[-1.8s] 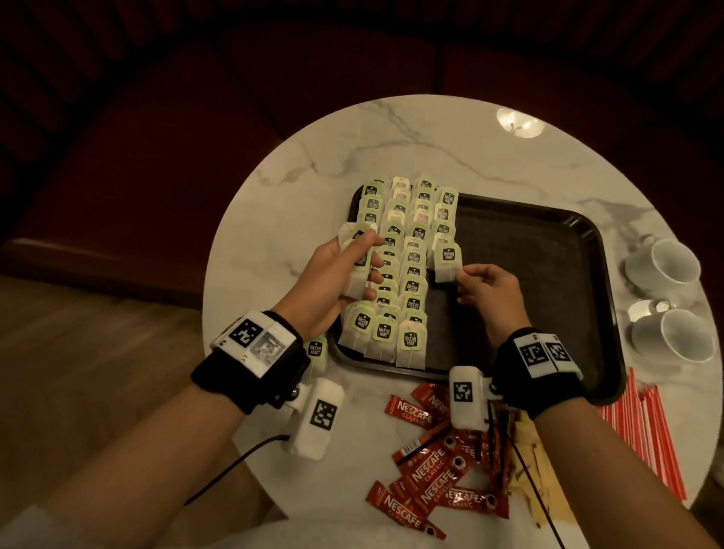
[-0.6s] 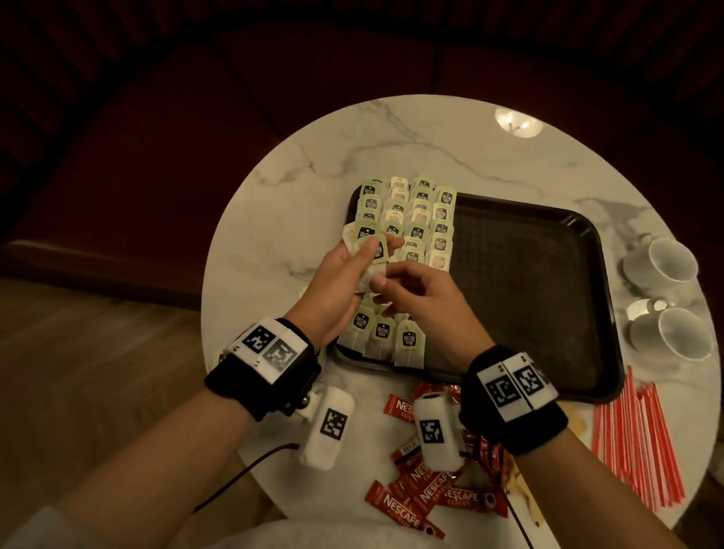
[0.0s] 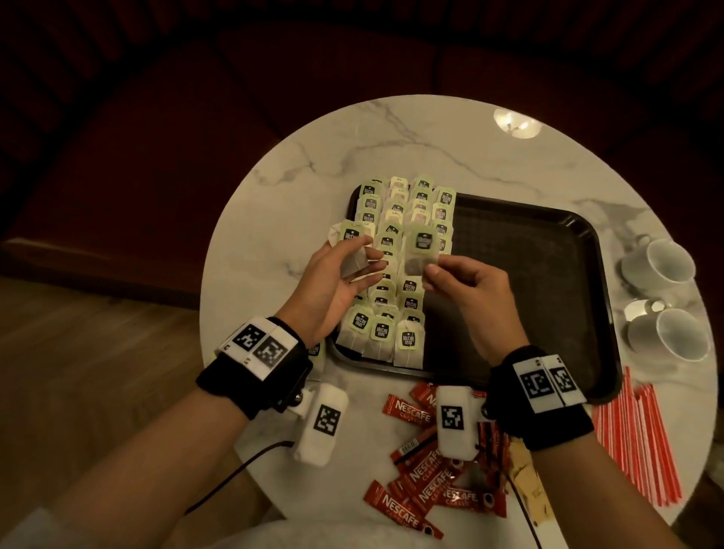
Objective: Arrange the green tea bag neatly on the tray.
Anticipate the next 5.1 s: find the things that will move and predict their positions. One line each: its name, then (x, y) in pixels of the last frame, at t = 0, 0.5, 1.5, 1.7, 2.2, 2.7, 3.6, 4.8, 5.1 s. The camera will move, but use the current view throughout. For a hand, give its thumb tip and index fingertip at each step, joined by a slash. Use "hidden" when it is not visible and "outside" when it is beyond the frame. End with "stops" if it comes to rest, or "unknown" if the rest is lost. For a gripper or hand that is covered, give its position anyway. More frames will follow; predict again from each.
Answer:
green tea bag: (421, 249) (438, 283) hidden hidden (435, 276) stops
green tea bag: (352, 247) (351, 257) (412, 262) (424, 276) (441, 296) stops
green tea bag: (312, 355) (312, 355) (312, 355) (312, 355) (312, 355) (312, 355) (309, 361) (308, 338) (330, 319)
green tea bag: hidden hidden hidden hidden (310, 328) (310, 328) (309, 328) (321, 299) (343, 276)
green tea bag: hidden hidden hidden hidden (313, 312) (313, 312) (309, 311) (327, 275) (344, 253)
green tea bag: hidden hidden (226, 363) (226, 363) (226, 363) (226, 363) (234, 370) (275, 279) (301, 279)
left hand: (362, 239)/(373, 239) (354, 262)/(365, 255) (403, 275)/(399, 269) (399, 277)/(401, 273) (298, 283)/(298, 276) (244, 332)/(246, 324) (260, 366)/(233, 347) (313, 262)/(342, 269) (338, 266)/(358, 260)
right hand: (434, 271)/(428, 257) (445, 294)/(449, 292) (412, 280)/(407, 282) (424, 288)/(417, 283) (440, 306)/(450, 292) (337, 319)/(342, 292) (308, 349)/(313, 292) (316, 323)/(308, 300) (335, 300)/(356, 265)

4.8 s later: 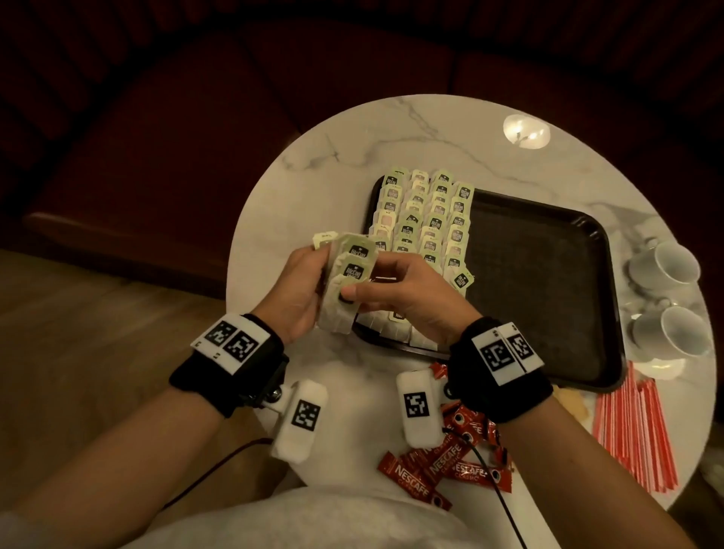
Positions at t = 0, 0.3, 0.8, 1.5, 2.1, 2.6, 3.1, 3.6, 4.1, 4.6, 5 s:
green tea bag: (339, 308) (359, 292) (366, 273) (393, 244) (406, 250) (467, 283) (454, 300) (453, 300) (459, 294) (469, 294) (469, 294)
green tea bag: (351, 274) (370, 255) (359, 240) (349, 239) (365, 238) (370, 265) (372, 270) (367, 273) (376, 284) (385, 279) (402, 272)
green tea bag: (358, 251) (373, 232) (350, 218) hidden hidden hidden hidden hidden hidden hidden (369, 240)
green tea bag: (325, 241) (345, 244) (328, 237) (330, 235) (347, 251) (358, 261) (360, 265) (356, 264) (362, 259) hidden hidden
left hand: (346, 239)/(372, 247) (369, 243)/(385, 241) (359, 236)/(368, 225) (379, 240)/(381, 236) (403, 237)/(399, 234) (394, 262)/(394, 264) (394, 260)/(396, 262) (389, 261)/(391, 265) (387, 242)/(398, 269) (394, 239)/(401, 244) (382, 232)/(400, 239)
right hand: (347, 294)/(339, 273) (365, 275)/(384, 245) (364, 297)/(385, 263) (399, 270)/(393, 258) (410, 273)/(406, 259) (472, 295)/(473, 290) (458, 307)/(465, 303) (458, 304)/(461, 303) (463, 273)/(466, 270) (384, 290)/(388, 290) (410, 282)/(408, 284)

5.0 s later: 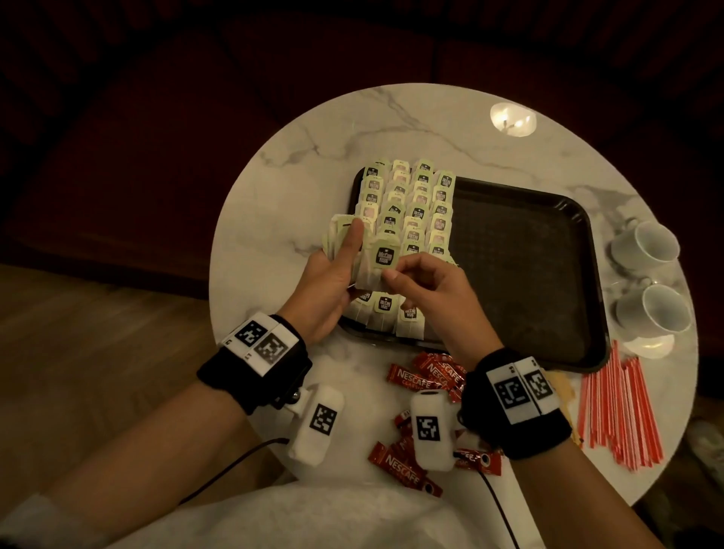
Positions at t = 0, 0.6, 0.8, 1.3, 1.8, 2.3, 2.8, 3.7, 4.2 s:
green tea bag: (382, 263) (409, 260) (410, 260) (448, 255) (450, 291) (444, 300) (439, 298) stops
green tea bag: (348, 232) (365, 245) (366, 244) (369, 250) (359, 255) (354, 259) (354, 270) (348, 269) (367, 268)
left hand: (359, 223)/(379, 230) (397, 252)/(397, 246) (398, 253)/(398, 247) (399, 258)/(398, 248) (384, 257)/(385, 252) (377, 254)/(377, 256) (361, 250)/(373, 273) (356, 249)/(367, 272) (360, 227)/(389, 263)
right hand: (390, 272)/(389, 275) (422, 277)/(417, 262) (426, 278)/(420, 266) (466, 266)/(457, 261) (456, 289)/(460, 280) (444, 300)/(449, 298) (439, 297)/(444, 290) (459, 261)/(451, 256) (432, 258)/(424, 256)

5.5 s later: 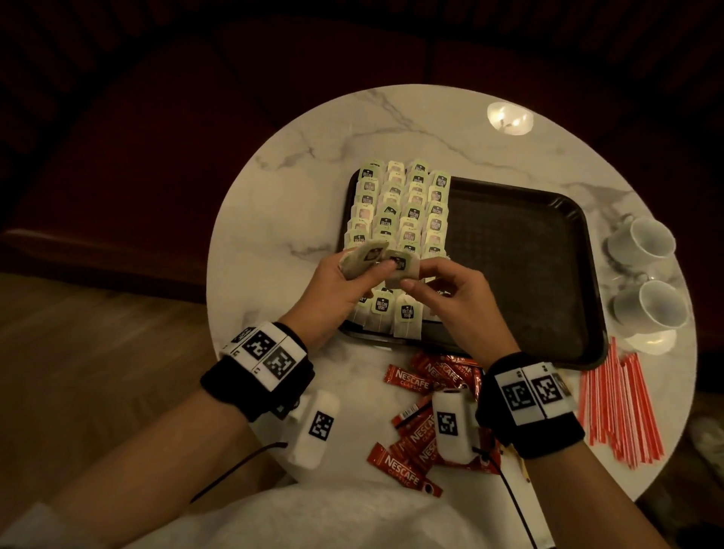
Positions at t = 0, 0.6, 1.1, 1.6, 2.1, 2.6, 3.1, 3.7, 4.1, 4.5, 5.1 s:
green tea bag: (400, 268) (446, 299) (444, 304) (435, 312) (436, 315) stops
green tea bag: (368, 255) (358, 271) (359, 272) (361, 268) (397, 269) (407, 267) (407, 261) (405, 277) (407, 272) stops
green tea bag: hidden (354, 298) (354, 301) (354, 298) (362, 268) (355, 258) (351, 248) (358, 249) (359, 248) (356, 244) (355, 243)
left hand: (391, 262)/(395, 252) (357, 265)/(385, 279) (356, 266)/(387, 279) (359, 266)/(385, 273) (392, 272)/(398, 263) (393, 262)/(394, 253) (393, 254)/(392, 243) (397, 254)/(401, 248) (398, 253)/(403, 247) (397, 248)/(401, 242) (395, 246)/(400, 239)
right hand: (405, 280)/(403, 270) (449, 311)/(451, 307) (451, 310)/(449, 308) (439, 307)/(456, 297) (393, 294)/(389, 292) (407, 286)/(400, 286) (418, 280)/(407, 276) (419, 276)/(411, 274) (428, 279)/(427, 271) (429, 290)/(427, 277) (430, 289)/(427, 278)

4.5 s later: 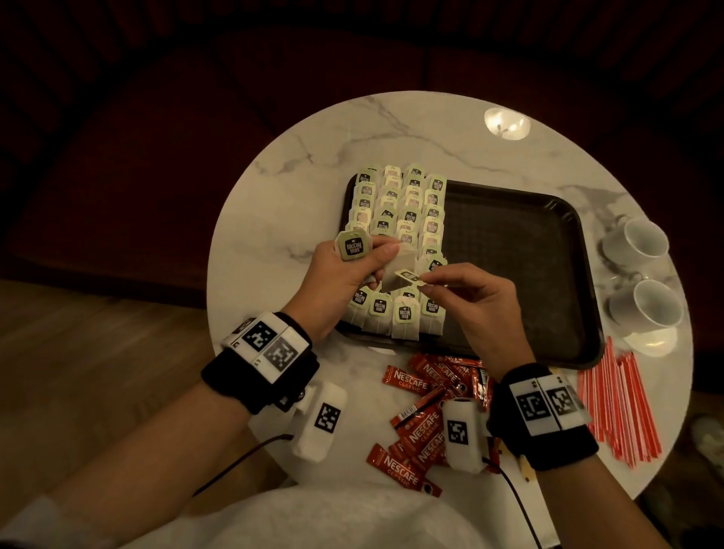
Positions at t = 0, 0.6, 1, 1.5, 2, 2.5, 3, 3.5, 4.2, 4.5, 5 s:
green tea bag: (402, 272) (403, 270) (405, 271) (412, 281) (434, 321) (431, 321) hidden hidden hidden hidden hidden
green tea bag: (353, 246) (352, 245) (357, 248) (356, 250) (353, 284) (363, 276) (386, 285) (381, 305) (376, 311) stops
left hand: (393, 249)/(397, 244) (391, 248)/(396, 241) (395, 251)/(400, 245) (390, 247)/(398, 246) (356, 272)/(379, 270) (364, 271)/(367, 268) (379, 272)/(383, 265) (328, 280)/(327, 267) (352, 302)/(329, 274) (349, 307)/(333, 268) (352, 318)/(355, 284)
right hand: (425, 290)/(423, 278) (426, 289)/(422, 278) (429, 261)/(427, 251) (423, 274)/(420, 256) (437, 318)/(441, 304) (442, 291)/(445, 279) (394, 298)/(395, 288) (393, 314)/(396, 308) (383, 319)/(393, 311) (383, 319)/(394, 304) (401, 306)/(406, 280)

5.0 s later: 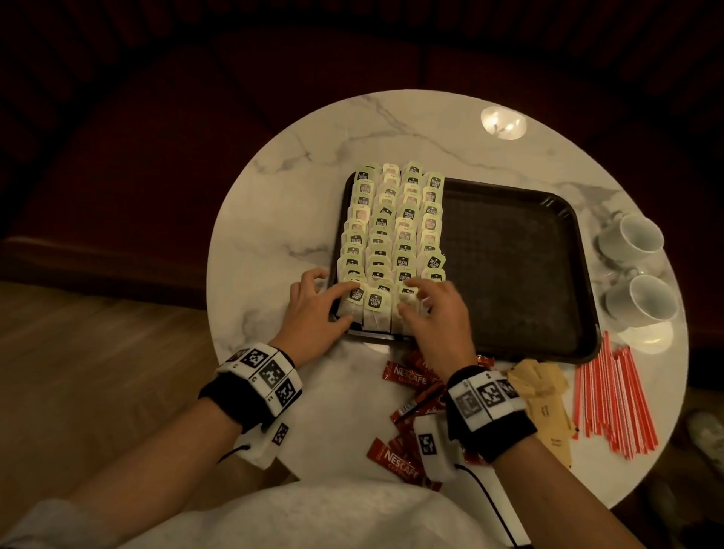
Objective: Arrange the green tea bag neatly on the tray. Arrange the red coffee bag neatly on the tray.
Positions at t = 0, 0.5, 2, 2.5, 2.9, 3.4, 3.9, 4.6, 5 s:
red Nescafe coffee sachet: (402, 463) (402, 463) (402, 463) (406, 457) (405, 422) (409, 316) (391, 283) (443, 250) (438, 249)
bunch of red Nescafe sachets: (419, 431) (419, 431) (436, 495) (440, 488) (448, 461) (521, 412) (456, 317) (606, 251) (578, 222)
red Nescafe coffee sachet: (466, 456) (466, 456) (466, 456) (466, 456) (448, 470) (436, 457) stops
left hand: (351, 315)/(354, 281) (354, 307)/(338, 260) (401, 469)/(406, 434) (392, 458)/(393, 443) (399, 445)/(399, 422) (393, 323)/(386, 323) (405, 287)/(424, 265) (500, 282)/(477, 254) (478, 255)/(478, 245)
right hand: (400, 302)/(405, 276) (428, 300)/(435, 273) (427, 445)/(406, 403) (425, 433)/(408, 398) (427, 418)/(407, 394) (460, 349)/(456, 350) (428, 281)/(423, 263) (513, 221)/(495, 243) (512, 213)/(483, 236)

